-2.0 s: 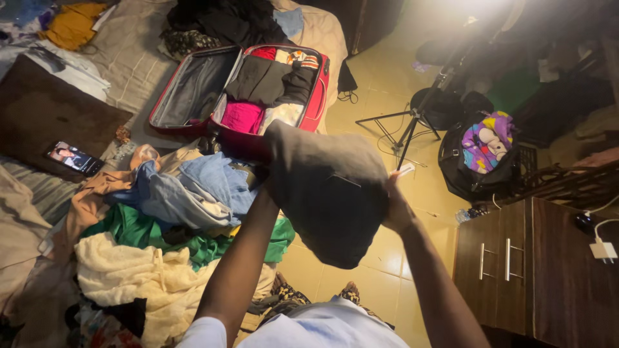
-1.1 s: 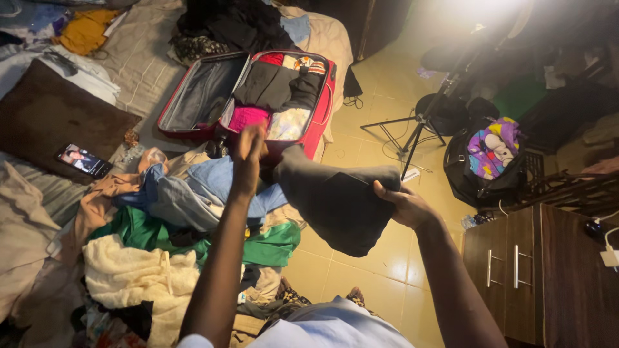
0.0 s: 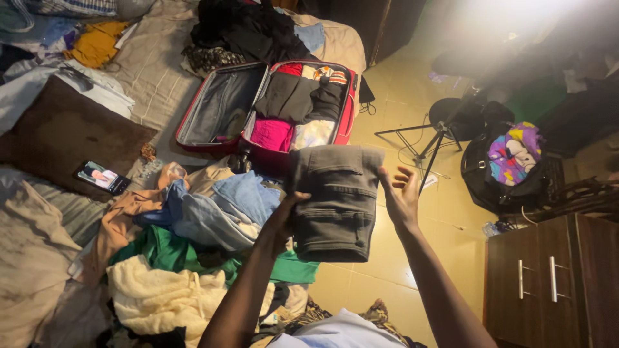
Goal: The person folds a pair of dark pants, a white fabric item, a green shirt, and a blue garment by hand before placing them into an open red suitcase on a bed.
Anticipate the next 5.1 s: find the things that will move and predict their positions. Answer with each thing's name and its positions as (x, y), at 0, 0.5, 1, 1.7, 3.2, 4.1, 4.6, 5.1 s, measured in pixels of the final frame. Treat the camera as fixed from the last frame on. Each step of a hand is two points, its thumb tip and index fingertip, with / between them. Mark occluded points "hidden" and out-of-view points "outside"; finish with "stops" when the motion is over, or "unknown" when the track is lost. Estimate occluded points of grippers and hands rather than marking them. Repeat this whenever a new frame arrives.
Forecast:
dark grey pants: (336, 203) (317, 190) (287, 148) (275, 130) (269, 126) (262, 122) (244, 128) (244, 128)
left hand: (306, 194)/(315, 196) (297, 180)/(296, 180) (267, 139)/(251, 138) (258, 136)/(246, 123) (258, 117)/(244, 115) (257, 108)/(254, 97) (274, 140)/(266, 124) (260, 241)/(258, 239)
right hand: (379, 173)/(390, 171) (336, 191)/(336, 179) (300, 149)/(305, 143) (273, 142)/(287, 138) (251, 110)/(250, 103) (257, 103)/(260, 93) (270, 131)/(266, 122) (273, 178)/(268, 179)

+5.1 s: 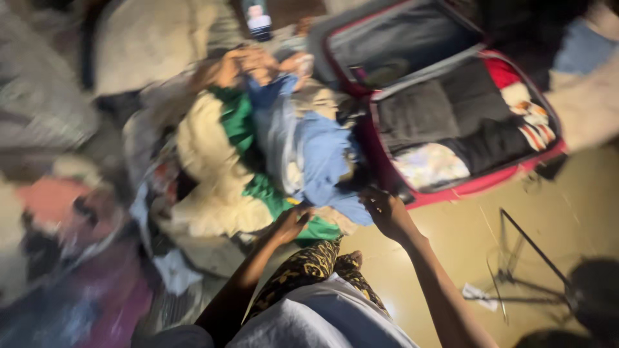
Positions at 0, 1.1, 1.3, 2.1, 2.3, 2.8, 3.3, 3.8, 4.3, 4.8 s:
cream white fabric garment: (213, 174) (229, 173) (221, 175) (258, 155) (279, 173) (304, 196) (335, 306) outside (316, 328) (341, 334)
left hand: (309, 216)/(311, 213) (203, 184)/(203, 177) (202, 189)/(195, 183) (159, 156)/(180, 168) (174, 153)/(205, 165) (222, 181)/(252, 202) (265, 302)/(281, 319) outside outside (273, 318)/(289, 302)
right hand: (366, 202)/(362, 196) (214, 169)/(215, 168) (205, 171)/(206, 168) (252, 144)/(257, 134) (250, 157)/(257, 144) (292, 280)/(294, 251) outside outside outside outside

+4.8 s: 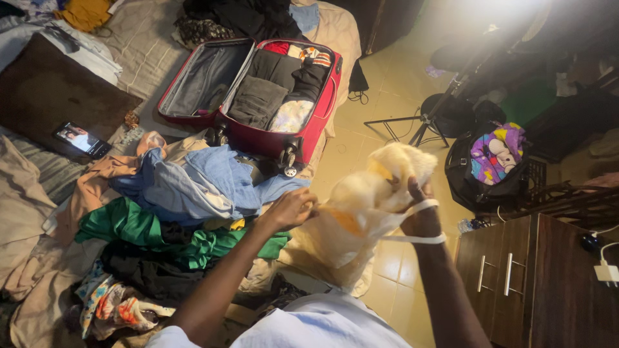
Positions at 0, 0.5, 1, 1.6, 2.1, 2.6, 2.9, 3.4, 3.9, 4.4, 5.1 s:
cream white fabric garment: (360, 213) (366, 213) (359, 215) (342, 239) (323, 233) (334, 237) (343, 231) (340, 226) (338, 235) (341, 237) (340, 229)
left hand: (316, 214)/(314, 199) (321, 196)/(314, 187) (312, 174)/(325, 179) (349, 192)/(352, 191) (320, 183)/(321, 180) (334, 194)/(338, 187) (339, 201)/(334, 187) (301, 186)/(300, 177) (300, 214)/(301, 189) (295, 204)/(296, 194) (300, 202)/(297, 182)
right hand: (411, 179)/(402, 166) (420, 176)/(424, 165) (446, 191)/(446, 179) (373, 206)/(369, 192) (380, 228)/(387, 218) (341, 193)/(343, 184) (354, 189)/(361, 187) (401, 191)/(402, 183) (405, 225)/(401, 214) (405, 218)/(411, 212) (412, 190)/(414, 183)

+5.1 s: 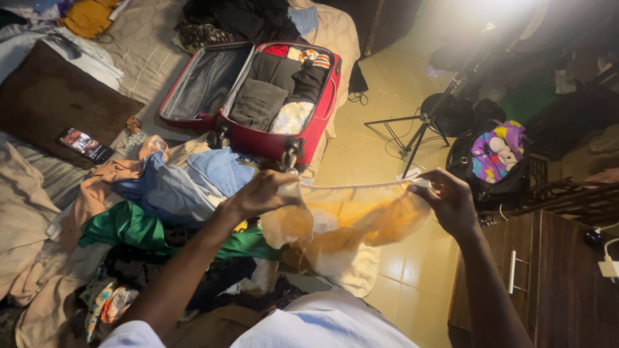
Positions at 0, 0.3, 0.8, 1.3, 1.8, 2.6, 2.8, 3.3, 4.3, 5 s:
cream white fabric garment: (340, 227) (346, 221) (347, 212) (343, 220) (339, 217) (352, 184) (359, 163) (361, 173) (367, 191) (338, 172)
left hand: (301, 200)/(298, 181) (293, 184)/(293, 175) (293, 155)/(286, 159) (360, 181)/(348, 173) (343, 172)/(350, 160) (326, 143)/(326, 136) (334, 115)/(333, 92) (292, 122)/(304, 107) (354, 209)/(355, 185) (313, 106)/(326, 104)
right hand: (413, 189)/(415, 181) (427, 184)/(428, 179) (427, 173)/(430, 174) (366, 174)/(359, 170) (356, 193)/(359, 146) (380, 155)/(389, 137) (386, 188)/(394, 156) (444, 182)/(436, 158) (400, 149)/(391, 141) (368, 166)/(346, 163)

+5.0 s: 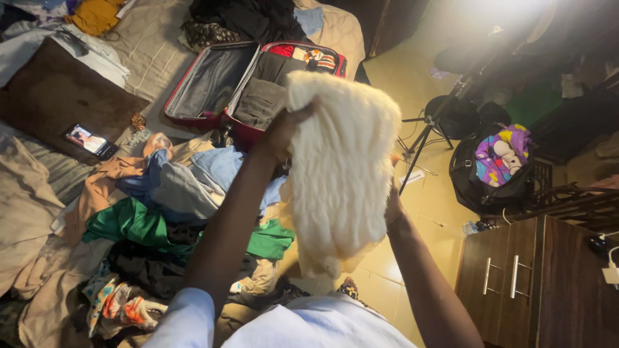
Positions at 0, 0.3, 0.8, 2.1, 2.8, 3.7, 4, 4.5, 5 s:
cream white fabric garment: (340, 174) (327, 183) (347, 205) (344, 179) (350, 203) (349, 186) (339, 184) (350, 209) (355, 191)
left hand: (316, 108)/(328, 106) (300, 121)/(309, 124) (330, 167)/(340, 149) (327, 117)/(338, 114) (315, 147)/(346, 150) (330, 168)/(337, 168) (312, 135)/(330, 142) (304, 135)/(318, 139) (333, 159)/(357, 165)
right hand: (370, 168)/(349, 165) (346, 205)/(343, 198) (385, 160)/(370, 160) (364, 208)/(361, 203) (403, 164)/(392, 162) (430, 162)/(404, 165) (376, 182)/(373, 181) (392, 161)/(388, 147) (389, 168)/(419, 134)

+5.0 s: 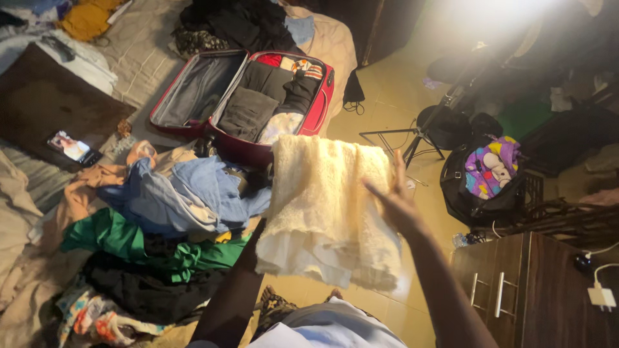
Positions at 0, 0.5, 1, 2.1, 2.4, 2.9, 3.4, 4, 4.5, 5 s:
cream white fabric garment: (331, 208) (319, 201) (277, 129) (267, 86) (269, 90) (268, 95) (266, 92) (265, 84) stops
left hand: (307, 176)/(332, 182) (292, 177)/(303, 177) (262, 123)/(263, 120) (269, 83)/(266, 65) (273, 90)/(275, 71) (273, 97)/(276, 78) (269, 99)/(255, 87) (255, 74)/(252, 72) (267, 80)/(265, 72) (259, 85)/(253, 80)
right hand: (365, 185)/(398, 151) (345, 189)/(345, 188) (290, 122)/(297, 126) (274, 83)/(290, 73) (275, 83)/(280, 71) (275, 83)/(282, 75) (272, 81)/(280, 72) stops

